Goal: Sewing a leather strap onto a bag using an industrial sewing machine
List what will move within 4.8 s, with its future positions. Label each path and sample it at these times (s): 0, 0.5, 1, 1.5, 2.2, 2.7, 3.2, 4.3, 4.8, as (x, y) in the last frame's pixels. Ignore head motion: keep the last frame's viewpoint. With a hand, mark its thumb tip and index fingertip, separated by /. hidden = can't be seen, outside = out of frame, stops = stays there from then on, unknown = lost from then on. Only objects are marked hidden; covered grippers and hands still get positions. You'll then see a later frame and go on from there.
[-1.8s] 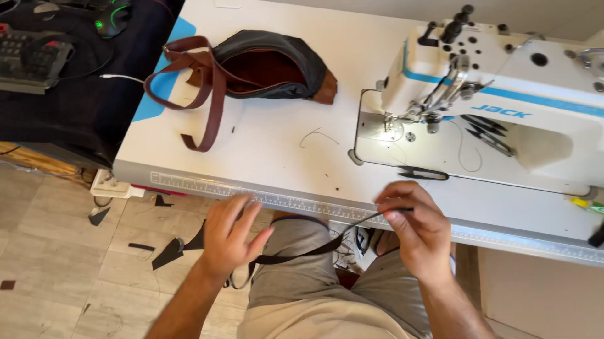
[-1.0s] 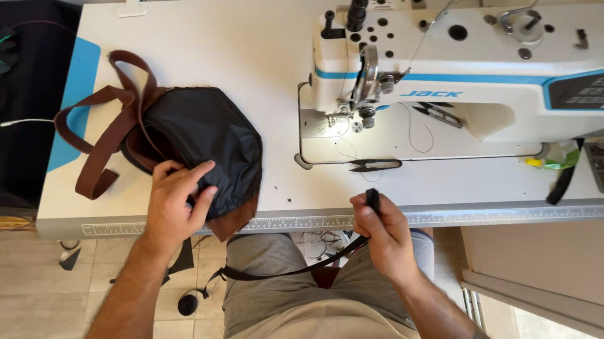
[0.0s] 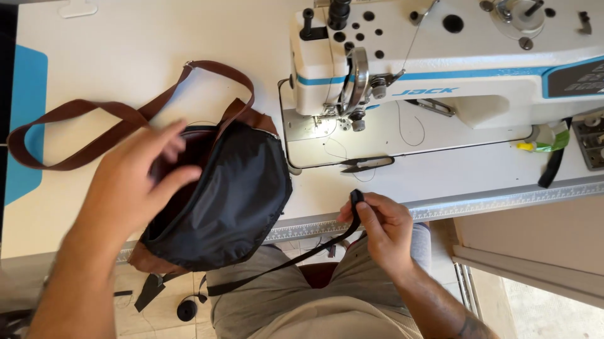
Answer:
black and brown waist bag: (219, 193) (213, 195) (213, 195) (213, 195) (213, 195) (213, 195) (213, 195) (236, 215) (219, 202)
brown leather strap: (132, 118) (144, 106) (101, 129) (101, 129) (101, 129) (125, 116) (119, 112) (129, 107) (129, 107)
black binding tape: (311, 252) (304, 262) (304, 266) (332, 261) (311, 236) (312, 252) (313, 254) (329, 245) (310, 223)
black thread snips: (368, 164) (368, 164) (368, 164) (365, 166) (411, 134) stops
left hand: (194, 176)/(191, 121) (129, 95)/(127, 60) (203, 117)/(182, 83) (338, 273)/(339, 265) (303, 243)/(291, 235) (158, 159)/(118, 118) (30, 9)/(8, 10) (272, 184)/(274, 145) (305, 198)/(305, 197)
right hand: (360, 204)/(349, 201) (347, 211)/(340, 216) (336, 212)/(342, 199) (375, 178)/(370, 165) (312, 245)/(310, 238) (341, 196)/(333, 200) (337, 200)/(328, 201) (334, 209)/(339, 197) (329, 167)/(335, 152)

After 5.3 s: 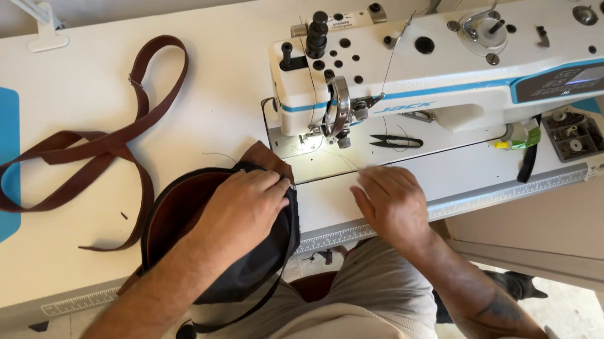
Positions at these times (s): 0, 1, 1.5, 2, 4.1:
black and brown waist bag: (212, 235) (235, 237) (221, 229) stops
black binding tape: (288, 256) (302, 249) (307, 236) (307, 231) (359, 218)
left hand: (285, 197)/(284, 191) (287, 174)/(287, 168) (306, 249)/(293, 231) (308, 272)/(310, 248) unknown
right hand: (347, 191)/(353, 181) (304, 207)/(298, 204) (312, 202)/(307, 203) (313, 197)/(318, 198) (342, 188)/(330, 182)

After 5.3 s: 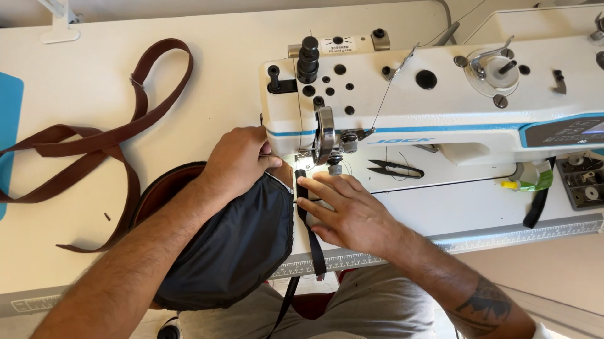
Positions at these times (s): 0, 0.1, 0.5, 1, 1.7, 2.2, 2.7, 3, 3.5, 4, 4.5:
black and brown waist bag: (222, 240) (224, 238) (223, 236) (225, 236) (226, 236) (226, 237) (226, 236) (230, 232) (231, 226) (233, 228) (210, 225)
black binding tape: (316, 252) (316, 252) (315, 250) (312, 251) (311, 249) (313, 249) (305, 248) (307, 248) (309, 248) (312, 255) (333, 287)
left hand: (278, 165)/(265, 154) (282, 163)/(269, 154) (285, 157)/(276, 149) (291, 156)/(282, 143) (295, 177)/(287, 143) (296, 178)/(287, 140) (291, 162)/(285, 138) (295, 148)/(289, 131) (297, 135)/(288, 125) (296, 133)/(286, 120) (276, 237)/(280, 194)
right hand: (310, 225)/(298, 201) (309, 225)/(298, 201) (309, 223)/(299, 199) (309, 223)/(298, 196) (308, 226)/(301, 198) (312, 222)/(304, 193) (309, 225)/(294, 189) (313, 219)/(298, 179) (309, 215)/(297, 172) (309, 214)/(294, 178) (322, 255)/(319, 247)

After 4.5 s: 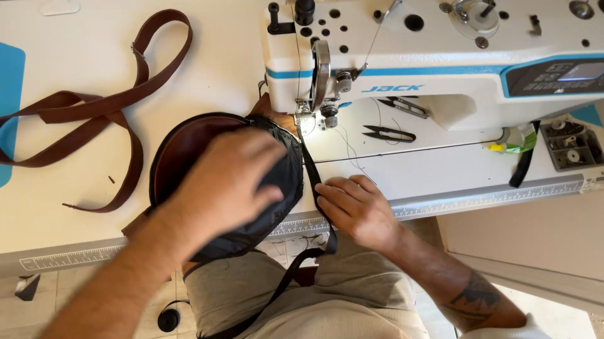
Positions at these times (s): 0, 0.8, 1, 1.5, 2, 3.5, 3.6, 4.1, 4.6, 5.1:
black binding tape: (330, 237) (299, 229) (299, 222) (302, 211) (303, 208) (303, 216) (303, 215) (304, 212) (305, 215) (305, 209)
left hand: (275, 191)/(280, 149) (291, 199)/(296, 167) (291, 199)/(300, 167) (288, 197)/(293, 165) (287, 197)/(299, 151) (289, 197)/(296, 152) (290, 197)/(297, 152) stops
right hand: (320, 208)/(317, 202) (303, 232)/(298, 232) (321, 199)/(311, 194) (313, 172)/(297, 163) (331, 173)/(325, 163) (329, 147)/(338, 136) (327, 147)/(336, 137) (317, 144)/(322, 142) (316, 156)/(315, 140) (315, 155)/(320, 129)

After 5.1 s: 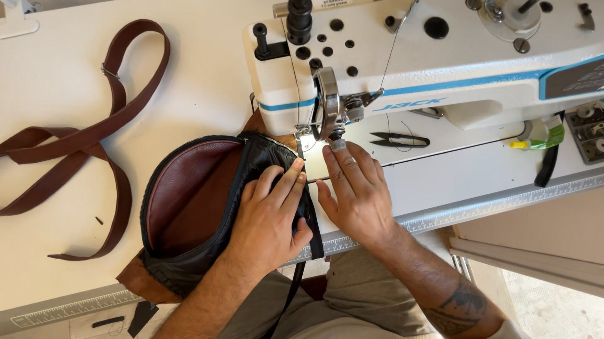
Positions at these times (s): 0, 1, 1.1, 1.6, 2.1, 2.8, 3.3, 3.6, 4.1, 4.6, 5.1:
left hand: (301, 223)/(303, 176) (304, 227)/(305, 178) (305, 227)/(304, 178) (308, 227)/(305, 178) (309, 221)/(305, 173) (306, 211)/(303, 163) (303, 196)/(304, 173) (309, 195)/(309, 180) (309, 199)/(306, 182) (308, 201)/(306, 170) (309, 199)/(308, 179)
right hand: (321, 178)/(324, 150) (319, 177)/(324, 146) (320, 178)/(324, 148) (319, 179)/(320, 155) (321, 179)/(322, 155) (319, 190)/(307, 188) (328, 234)/(321, 232) (324, 248)/(321, 242) (334, 196)/(315, 194) (330, 201)/(310, 195) (333, 203)/(323, 201)

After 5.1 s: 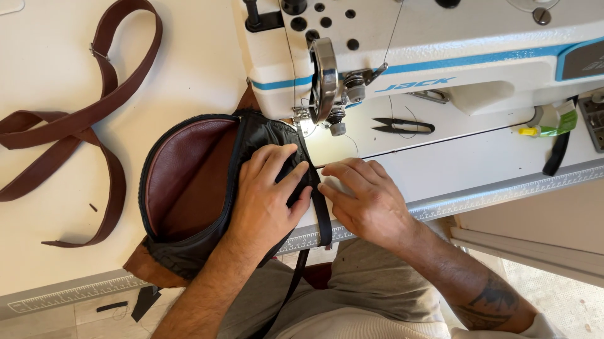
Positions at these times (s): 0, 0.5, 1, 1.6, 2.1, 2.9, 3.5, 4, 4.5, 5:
black and brown waist bag: (221, 191) (221, 191) (220, 191) (219, 191) (213, 186) (213, 179) (212, 175) (211, 169) stops
left hand: (309, 186)/(307, 166) (310, 183)/(308, 167) (311, 183)/(303, 168) (307, 186)/(294, 141) (304, 184)/(292, 138) (302, 176)/(290, 130) (302, 169)/(288, 125) (301, 164)/(287, 120) (300, 159)/(287, 118) (301, 183)/(298, 156)
right hand: (333, 190)/(323, 188) (336, 188)/(322, 185) (333, 184)/(310, 176) (319, 184)/(304, 171) (317, 181)/(302, 168) (314, 174)/(300, 158) (313, 166)/(300, 155) (311, 160)/(299, 149) (311, 157)/(298, 145) (320, 204)/(312, 195)

